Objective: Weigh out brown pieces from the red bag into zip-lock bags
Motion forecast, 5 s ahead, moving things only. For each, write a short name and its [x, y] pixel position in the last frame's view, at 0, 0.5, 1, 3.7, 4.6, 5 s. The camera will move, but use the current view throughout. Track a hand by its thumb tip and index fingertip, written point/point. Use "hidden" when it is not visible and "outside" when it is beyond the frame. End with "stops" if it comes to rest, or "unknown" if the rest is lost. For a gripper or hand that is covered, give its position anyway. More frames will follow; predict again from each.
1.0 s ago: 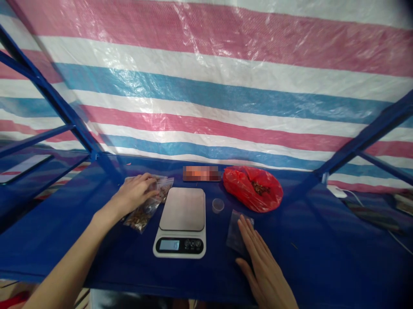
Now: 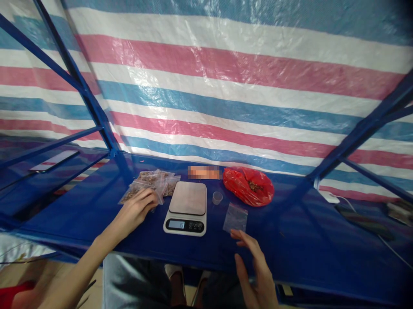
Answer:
small clear zip-lock bag: [148, 196] [182, 262] outside hidden [198, 158] [205, 154]
left hand: [156, 202]/[157, 205] [183, 267]/[184, 277] outside [115, 222]/[113, 260] [204, 149]/[200, 160] [208, 150]/[208, 157]
right hand: [241, 254]/[238, 233] [218, 277]/[216, 249] outside/[208, 270] unknown

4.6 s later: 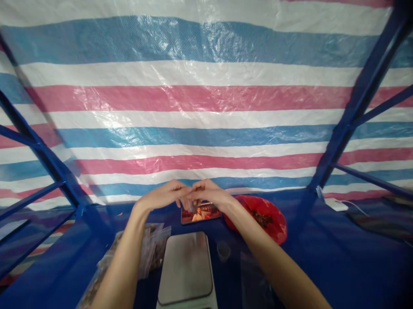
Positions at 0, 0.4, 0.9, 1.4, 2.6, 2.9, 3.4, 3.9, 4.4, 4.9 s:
small clear zip-lock bag: [189, 204] [196, 197] [193, 200] [192, 198] [194, 192] [193, 193] [191, 191] [192, 192] [195, 198] [190, 199]
left hand: [193, 191]/[192, 206] [198, 191]/[200, 200] [198, 198]/[198, 201] [196, 195]/[197, 201] [200, 185]/[200, 191] [195, 188]/[194, 193] [197, 185]/[195, 191] [196, 187]/[193, 194] [192, 192]/[189, 198] [190, 195]/[185, 201]
right hand: [185, 197]/[188, 198] [192, 183]/[195, 191] [186, 188]/[195, 190] [186, 187]/[193, 186] [193, 178]/[196, 182] [196, 188]/[197, 196] [190, 182]/[195, 190] [192, 182]/[196, 190] [197, 192]/[204, 196] [195, 194]/[199, 193]

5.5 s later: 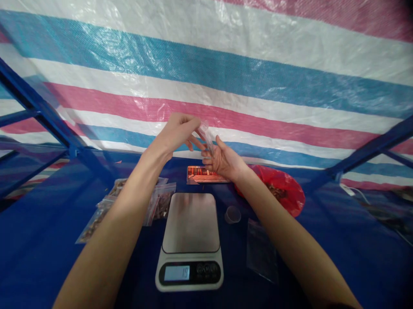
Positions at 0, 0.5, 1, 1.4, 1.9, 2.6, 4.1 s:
small clear zip-lock bag: [208, 140] [241, 124] [293, 176] [278, 182] [283, 180] [286, 178] hidden
left hand: [202, 126]/[201, 135] [204, 123]/[204, 134] [150, 170]/[148, 174] [153, 175]/[151, 180] [145, 172]/[144, 175] [147, 172]/[145, 176] [151, 174]/[150, 178]
right hand: [214, 134]/[204, 146] [240, 121]/[242, 130] [295, 160]/[300, 169] [272, 178]/[272, 170] [277, 172]/[275, 175] [291, 172]/[285, 173] unknown

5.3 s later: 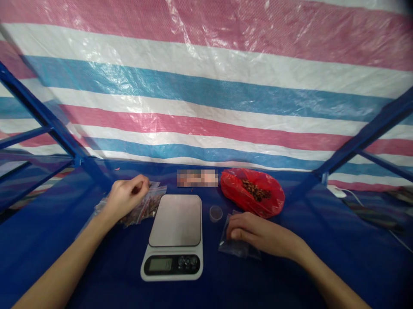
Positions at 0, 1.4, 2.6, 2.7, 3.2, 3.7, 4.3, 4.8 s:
small clear zip-lock bag: [152, 203] [152, 203] [151, 201] [151, 201] [147, 189] [198, 149] [198, 155] [196, 157]
left hand: [147, 184]/[146, 187] [148, 185]/[148, 187] [154, 193]/[159, 187] [155, 194]/[160, 187] [149, 179]/[148, 181] [205, 143]/[200, 146] [210, 147]/[201, 152] [206, 147]/[199, 152]
right hand: [227, 235]/[229, 244] [232, 202]/[236, 209] [232, 207]/[220, 200] [232, 207]/[220, 201] [248, 194]/[239, 194] [198, 135]/[196, 137] [198, 136]/[202, 147] [196, 141]/[200, 149]

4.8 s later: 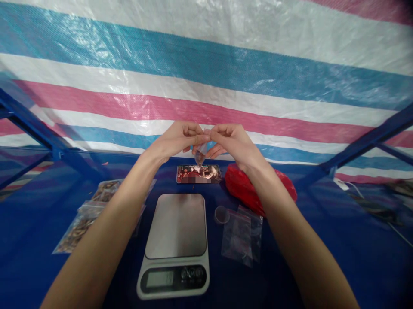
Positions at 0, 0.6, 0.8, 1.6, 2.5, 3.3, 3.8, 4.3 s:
small clear zip-lock bag: [200, 151] [199, 151] [200, 148] [204, 141] [200, 147] [254, 171] [269, 183] [258, 187]
left hand: [212, 139]/[203, 145] [215, 142]/[202, 148] [214, 142]/[203, 148] [210, 140]/[207, 144] [199, 146]/[194, 154] [251, 173]/[217, 193] [153, 183]/[144, 200] [159, 184]/[150, 198]
right hand: [200, 131]/[204, 141] [203, 137]/[206, 141] [202, 138]/[206, 139] [202, 136]/[205, 137] [205, 143]/[205, 146] [259, 160]/[254, 175] [266, 176]/[273, 177] [261, 182]/[262, 180]

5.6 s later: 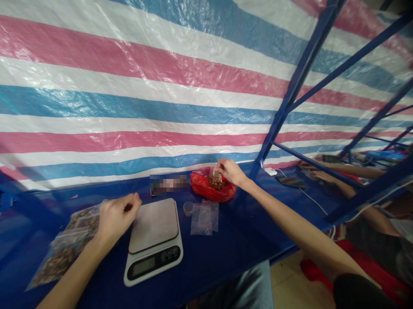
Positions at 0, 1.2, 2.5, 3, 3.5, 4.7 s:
small clear zip-lock bag: [216, 174] [219, 172] [221, 176] [207, 220] stops
left hand: [137, 197]/[131, 212] [138, 197]/[131, 211] [140, 197]/[133, 213] [142, 199]/[134, 216] [143, 198]/[137, 214] [129, 195]/[125, 210]
right hand: [215, 168]/[217, 171] [222, 166]/[224, 170] [227, 178]/[221, 174] [206, 237]/[198, 212] [206, 232]/[199, 220] [212, 223]/[205, 209]

